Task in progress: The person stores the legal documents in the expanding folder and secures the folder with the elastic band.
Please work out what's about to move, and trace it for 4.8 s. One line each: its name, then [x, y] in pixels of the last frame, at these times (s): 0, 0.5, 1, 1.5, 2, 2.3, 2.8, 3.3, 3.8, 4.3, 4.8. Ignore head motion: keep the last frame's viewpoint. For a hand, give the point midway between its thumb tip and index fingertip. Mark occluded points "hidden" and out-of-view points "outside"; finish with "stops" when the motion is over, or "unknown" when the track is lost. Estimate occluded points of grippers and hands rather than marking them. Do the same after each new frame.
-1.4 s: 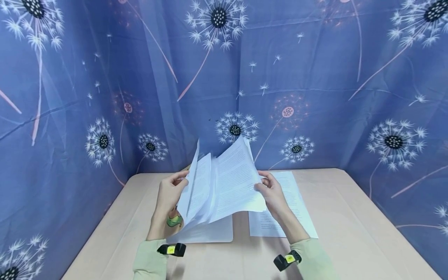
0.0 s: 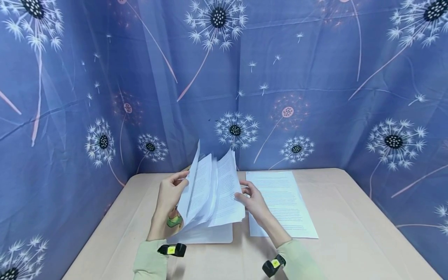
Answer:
white printed document: [226, 191] [224, 194] [221, 195] [218, 196] [214, 196] [215, 196] hidden hidden hidden hidden hidden
right hand: [239, 188] [234, 190] [227, 195] [222, 198] [218, 200] [219, 199] [226, 198] [227, 200] [225, 203] [227, 200] [242, 199]

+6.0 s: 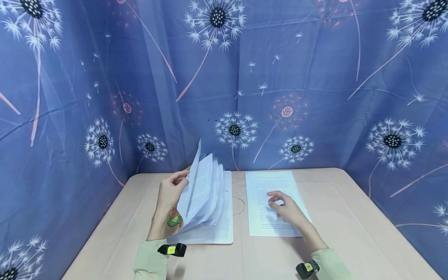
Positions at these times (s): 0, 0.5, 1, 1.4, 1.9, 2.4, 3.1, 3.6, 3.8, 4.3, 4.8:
right hand: [271, 199] [282, 198] [290, 196] [299, 197] [305, 201] [306, 203] [305, 207] [305, 207] [304, 206] [302, 201] [304, 198]

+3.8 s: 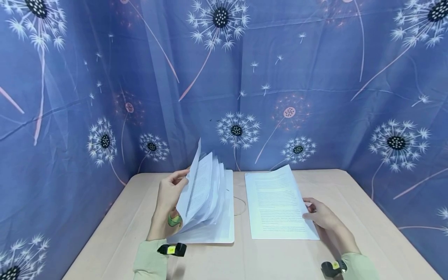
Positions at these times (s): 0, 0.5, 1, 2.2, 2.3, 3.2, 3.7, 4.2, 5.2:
white printed document: [277, 203] [276, 200] [277, 195] [274, 187] [274, 187] [263, 188] [258, 192] [255, 188] [254, 191]
right hand: [306, 207] [304, 203] [306, 199] [304, 194] [303, 194] [292, 194] [286, 196] [284, 194] [283, 196]

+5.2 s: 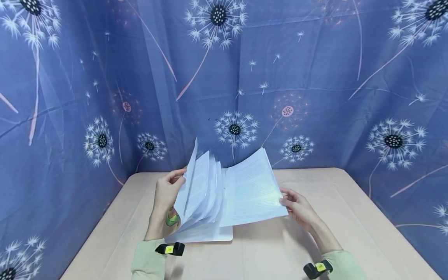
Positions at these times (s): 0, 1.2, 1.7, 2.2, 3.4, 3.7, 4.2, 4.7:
white printed document: [252, 191] [241, 188] [235, 188] [228, 191] [221, 197] [219, 198] [218, 197] hidden
right hand: [281, 195] [267, 194] [257, 192] [243, 195] [228, 200] [225, 201] stops

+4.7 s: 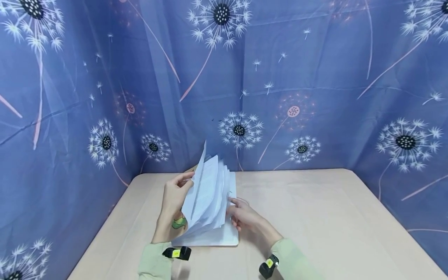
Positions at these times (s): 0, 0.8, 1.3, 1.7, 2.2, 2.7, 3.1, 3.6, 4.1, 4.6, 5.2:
left hand: [195, 177] [198, 178] [210, 184] [222, 192] [229, 209] [233, 222] [228, 220] [224, 217] stops
right hand: [228, 205] [229, 205] [243, 201] [249, 199] [250, 200] [251, 203] [251, 208] [251, 205] [239, 202] [234, 200] [229, 199]

